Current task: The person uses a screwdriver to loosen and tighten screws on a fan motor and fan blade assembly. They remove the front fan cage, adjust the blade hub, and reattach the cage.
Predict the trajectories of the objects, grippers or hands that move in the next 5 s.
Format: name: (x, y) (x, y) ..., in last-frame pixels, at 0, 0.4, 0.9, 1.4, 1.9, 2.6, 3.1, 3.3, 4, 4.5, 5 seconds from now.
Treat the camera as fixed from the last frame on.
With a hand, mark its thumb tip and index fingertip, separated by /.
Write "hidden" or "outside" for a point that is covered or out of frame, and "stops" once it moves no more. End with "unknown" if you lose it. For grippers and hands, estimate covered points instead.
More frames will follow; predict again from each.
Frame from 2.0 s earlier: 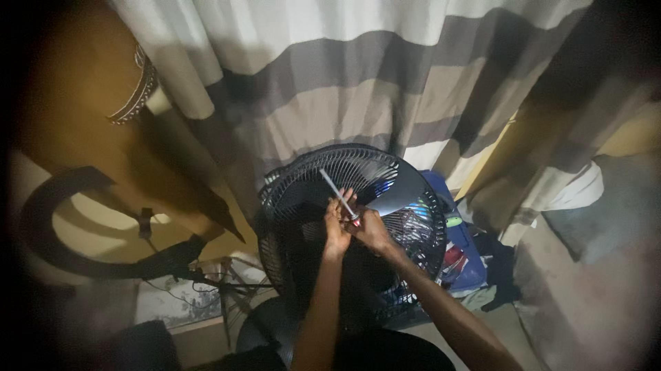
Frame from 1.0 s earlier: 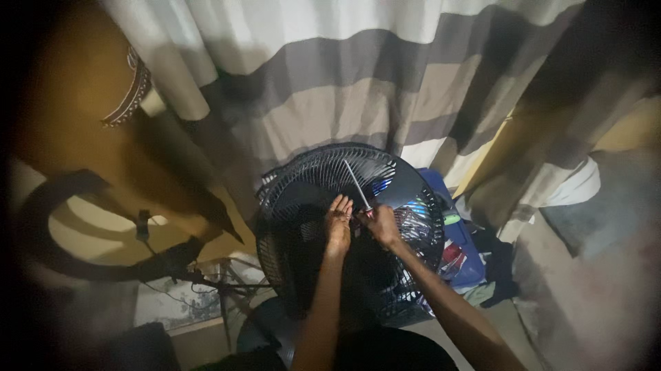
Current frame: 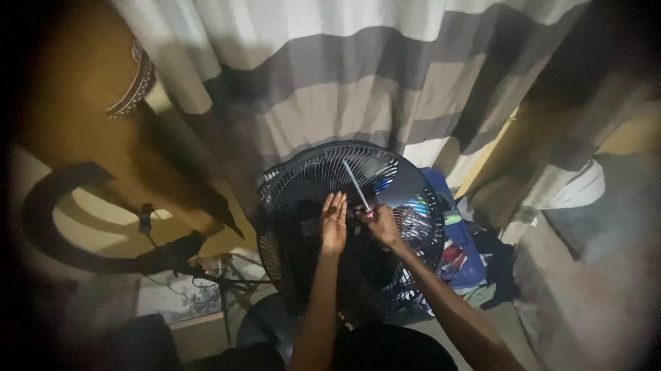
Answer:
screwdriver with stars-and-stripes handle: (367, 206) (363, 215) (372, 234) (334, 306) outside outside outside outside outside outside outside
small metal screw: hidden hidden hidden (303, 331) outside outside outside outside outside hidden hidden
left hand: (338, 210)/(333, 193) (341, 209)/(346, 193) (346, 250)/(352, 234) (297, 340)/(302, 335) outside outside outside outside outside outside outside
right hand: (360, 215)/(359, 210) (352, 227)/(351, 218) (358, 242)/(356, 240) (312, 325)/(311, 321) outside outside outside outside outside outside outside

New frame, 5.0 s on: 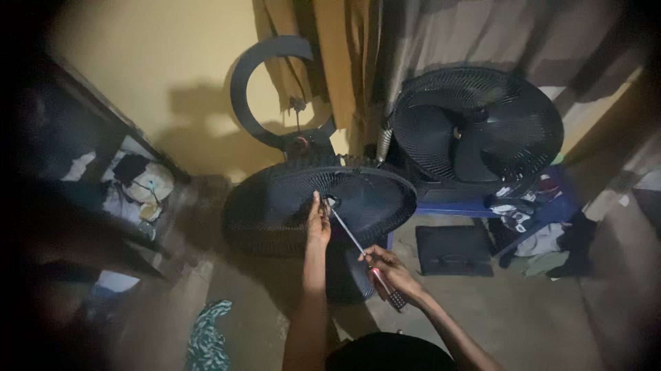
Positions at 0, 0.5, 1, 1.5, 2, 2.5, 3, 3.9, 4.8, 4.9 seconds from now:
screwdriver with stars-and-stripes handle: (368, 259) (360, 250) (357, 242) (357, 239) (353, 238) (352, 242) (347, 232) (345, 223) (344, 215) (343, 215)
black rear cage of pedestal fan: (322, 206) (322, 202) (327, 203) (328, 202) (328, 204) (329, 206) (327, 196) (325, 186) (329, 181) (329, 181)
left hand: (315, 194)/(319, 197) (318, 187)/(328, 187) (319, 190)/(329, 186) (318, 191)/(328, 190) (319, 194)/(328, 192) (320, 204)/(321, 199) (311, 191)/(318, 184) (327, 189)/(319, 181) (334, 196)/(322, 175) (333, 196)/(321, 175)
right hand: (366, 255)/(361, 260) (361, 246)/(353, 247) (360, 237)/(351, 239) (358, 235)/(351, 237) (355, 231)/(346, 233) (353, 235)/(346, 238) (348, 228)/(339, 229) (345, 213)/(338, 218) (346, 209)/(339, 213) (346, 209)/(339, 213)

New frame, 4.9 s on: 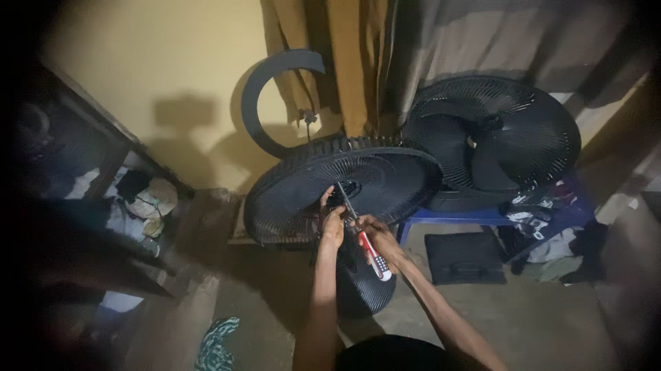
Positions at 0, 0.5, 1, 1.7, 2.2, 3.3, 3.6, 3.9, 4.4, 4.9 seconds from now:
right hand: (361, 222)/(354, 226) (361, 220)/(353, 223) (356, 222)/(350, 218) (365, 228)/(362, 227) (367, 231)/(357, 232) (355, 241)/(353, 241) (365, 238)/(348, 245) (365, 240)/(354, 241) (364, 240)/(350, 245) (365, 239)/(348, 246)

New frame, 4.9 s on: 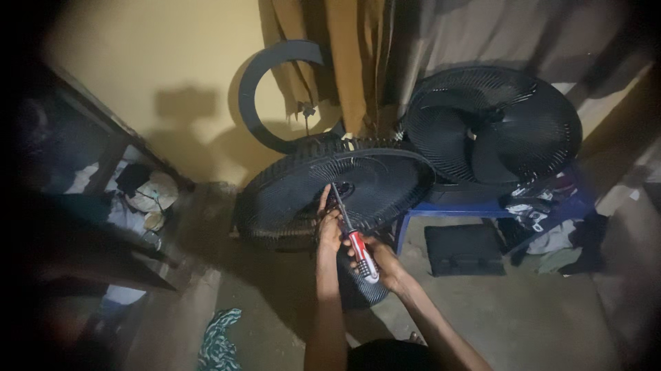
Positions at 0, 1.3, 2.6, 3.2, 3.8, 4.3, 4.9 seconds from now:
screwdriver with stars-and-stripes handle: (351, 230) (354, 226) (359, 215) stops
black rear cage of pedestal fan: (335, 194) (339, 190) (344, 183) (343, 181) (344, 182) (341, 184) (338, 184)
left hand: (342, 211)/(329, 186) (340, 207)/(335, 186) (354, 211)/(359, 209) (353, 208)/(358, 204) (358, 203)/(361, 203) (357, 203)/(356, 203) (354, 204)/(353, 206)
right hand: (364, 236)/(348, 244) (370, 233)/(351, 240) (365, 232)/(366, 231) stops

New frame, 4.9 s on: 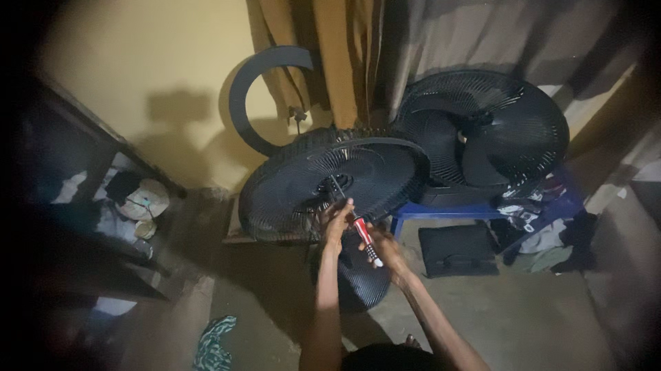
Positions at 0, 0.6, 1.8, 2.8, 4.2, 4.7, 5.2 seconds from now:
screwdriver with stars-and-stripes handle: (355, 216) (363, 229) (357, 222) (359, 210) stops
left hand: (350, 206)/(350, 208) (327, 191)/(334, 189) (319, 184)/(328, 180) (313, 170)/(324, 173) (320, 176)/(323, 172) (330, 180)/(328, 171) (338, 194)/(332, 184)
right hand: (370, 228)/(363, 237) (369, 244)/(363, 240) (365, 231)/(360, 235) (376, 231)/(368, 222) stops

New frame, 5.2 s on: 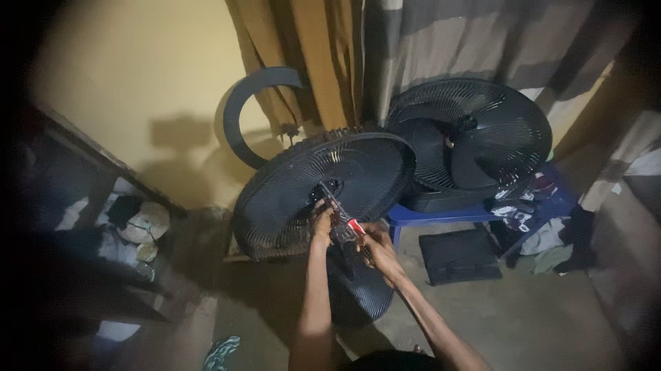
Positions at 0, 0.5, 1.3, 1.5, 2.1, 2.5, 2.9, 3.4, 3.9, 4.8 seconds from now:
screwdriver with stars-and-stripes handle: (350, 220) (350, 218) (348, 225) (344, 229) (343, 231) (342, 231) (342, 228) (342, 227) stops
left hand: (333, 205)/(326, 196) (334, 204)/(329, 196) (337, 208)/(332, 200) (337, 211)/(334, 205) (334, 209)/(330, 201) (328, 204)/(333, 203) (331, 206)/(328, 202) (335, 209)/(329, 205) (335, 210)/(328, 204) (337, 216)/(350, 217)
right hand: (365, 235)/(357, 228) (362, 235)/(354, 226) (351, 233)/(355, 239) (357, 236)/(345, 243) (351, 234)/(344, 245) (354, 237)/(344, 245) (346, 238)/(344, 243) (347, 240)/(342, 241) (353, 238)/(352, 242) (358, 233)/(344, 241)

